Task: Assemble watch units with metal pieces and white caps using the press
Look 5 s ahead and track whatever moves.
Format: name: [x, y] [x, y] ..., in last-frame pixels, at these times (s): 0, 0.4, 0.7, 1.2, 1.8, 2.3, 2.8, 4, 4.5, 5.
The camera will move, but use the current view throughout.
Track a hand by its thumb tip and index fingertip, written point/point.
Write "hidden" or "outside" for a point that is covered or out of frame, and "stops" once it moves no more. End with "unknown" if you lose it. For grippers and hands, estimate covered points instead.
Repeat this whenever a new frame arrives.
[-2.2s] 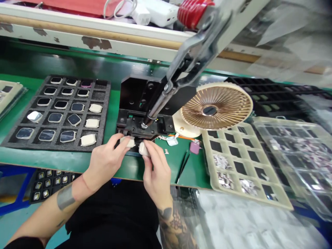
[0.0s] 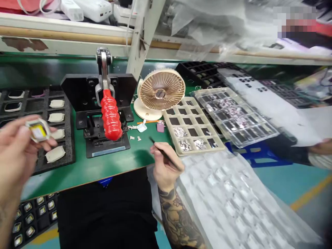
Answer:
black tweezers: [165, 154] [132, 155] [129, 158] [125, 158] [126, 156] [123, 156] [131, 152] [281, 143] [146, 149] [146, 148]
square watch unit: [38, 130] [105, 152] [105, 153] [105, 153] [105, 153] [104, 153] [101, 153] [109, 158] [105, 156] [106, 159]
left hand: [40, 129]/[42, 118] [109, 151]/[109, 142] [109, 153]/[110, 143] [108, 155]/[110, 143] [108, 156]/[109, 144] [108, 157]/[108, 144] [96, 155]/[105, 142] [111, 160]/[110, 153] [110, 159]/[107, 153] [109, 161]/[107, 153]
right hand: [154, 150]/[154, 145] [126, 153]/[125, 151] [122, 157]/[120, 154] [121, 159]/[119, 158] [118, 156]/[116, 152] [118, 160]/[116, 156] [124, 153]/[124, 151] [253, 132]/[252, 133] [153, 147]/[147, 147] [184, 131]/[181, 133]

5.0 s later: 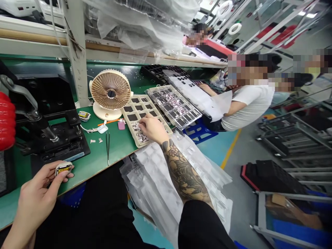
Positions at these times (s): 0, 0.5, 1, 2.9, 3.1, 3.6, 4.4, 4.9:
square watch unit: [64, 169] [62, 170] [66, 170] [57, 166] [63, 161] [59, 162] [64, 167] [56, 161]
white watch cap: hidden hidden hidden [166, 154] [110, 156] [61, 160] [64, 164] [56, 161]
small metal piece: hidden [146, 120] [71, 165] hidden hidden hidden hidden hidden
left hand: [66, 170]/[65, 162] [65, 171]/[61, 165] [75, 169]/[77, 168] [64, 170]/[56, 156] [66, 164]/[63, 152] [61, 168]/[62, 150] [61, 169]/[67, 162] [53, 164]/[58, 153]
right hand: [141, 124]/[139, 126] [149, 120]/[146, 120] [77, 162]/[68, 163] [169, 155]/[165, 149] [113, 164]/[110, 156] [71, 165]/[57, 160] [71, 164]/[65, 161] [61, 152]/[60, 129]

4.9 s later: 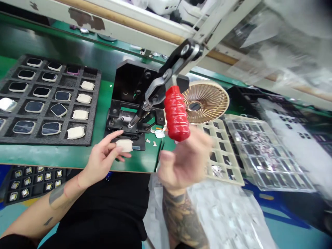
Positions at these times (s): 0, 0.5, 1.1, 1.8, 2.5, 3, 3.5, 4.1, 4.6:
black tweezers: [159, 155] [159, 155] [159, 155] [159, 155] [159, 155] [159, 155] [174, 163] [168, 152] [165, 143]
watch unit with white cap: hidden [125, 129] [129, 131] [117, 146] [83, 71] [90, 74] stops
square watch unit: [124, 146] [119, 146] [112, 146] [121, 127] hidden hidden hidden hidden hidden
square watch unit: [63, 96] [63, 96] [63, 96] [63, 96] [63, 96] [63, 96] [65, 95] [58, 89] [108, 144]
white watch cap: [124, 145] [119, 145] [112, 146] [121, 127] hidden hidden hidden hidden hidden
left hand: [123, 147]/[126, 139] [122, 155]/[120, 142] [111, 151]/[115, 138] [120, 147]/[125, 140] [80, 70]/[82, 68] [68, 80]/[71, 82] [69, 98]/[66, 93] [66, 95]/[58, 85] [108, 147]/[113, 134]
right hand: [161, 153]/[168, 131] [178, 139]/[186, 106] [131, 136]/[125, 126] [128, 153]/[122, 142] unknown

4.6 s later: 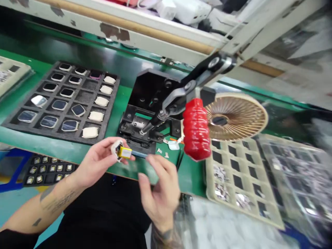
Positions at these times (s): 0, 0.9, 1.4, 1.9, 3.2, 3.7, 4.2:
black tweezers: [179, 159] [179, 159] [180, 164] [205, 187] [151, 172] [168, 177] outside
square watch unit: [119, 150] [134, 152] [135, 157] [132, 154] [130, 152] [132, 150] [136, 158]
left hand: [119, 153]/[124, 140] [139, 156]/[142, 155] [136, 155]/[137, 153] [135, 156]/[138, 151] [132, 156]/[137, 143] [126, 151]/[135, 144] [135, 159]/[138, 157]
right hand: [146, 171]/[149, 159] [134, 168]/[132, 156] [178, 167]/[184, 157] [194, 179]/[194, 174] [147, 171]/[145, 169] [160, 173]/[159, 171] outside

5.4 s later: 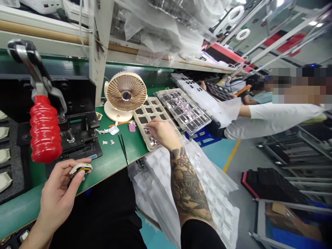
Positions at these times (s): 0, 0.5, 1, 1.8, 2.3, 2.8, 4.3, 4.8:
square watch unit: [80, 169] [81, 166] [89, 170] [73, 171] [76, 169] [78, 167] [85, 165] [74, 160]
white watch cap: hidden hidden hidden hidden hidden [183, 165] [84, 163] [74, 159]
small metal piece: [146, 126] [114, 151] [94, 166] hidden hidden hidden hidden hidden
left hand: [85, 168]/[79, 164] [83, 167]/[80, 164] [94, 171]/[97, 170] [84, 172]/[76, 164] unknown
right hand: [151, 126]/[147, 129] [116, 152]/[116, 149] [99, 164]/[93, 164] [117, 179]/[118, 163] [176, 166]/[179, 162] [187, 168]/[185, 159] [89, 163]/[84, 161] [51, 112]/[73, 104]

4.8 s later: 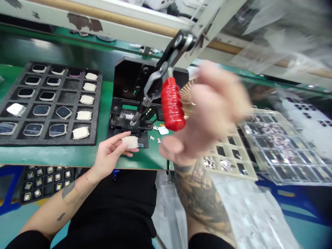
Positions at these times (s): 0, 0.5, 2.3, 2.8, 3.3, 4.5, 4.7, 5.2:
press lever with red handle: [172, 104] [172, 104] hidden [194, 116] stops
black tweezers: [168, 165] hidden hidden hidden [181, 157] [156, 155] [153, 172] [163, 164]
square watch unit: hidden [128, 126] [72, 87] stops
square watch unit: [130, 142] [117, 153] hidden hidden hidden hidden hidden hidden
square watch unit: [63, 112] [63, 112] [63, 112] [84, 126] [111, 145] [129, 148] [128, 146] [127, 143]
white watch cap: hidden [128, 126] [72, 87] stops
white watch cap: [130, 142] [117, 152] hidden hidden hidden hidden hidden hidden
left hand: [130, 143]/[131, 133] [119, 158]/[119, 145] [73, 83]/[75, 81] unknown
right hand: [145, 96]/[155, 95] [155, 141]/[149, 127] unknown

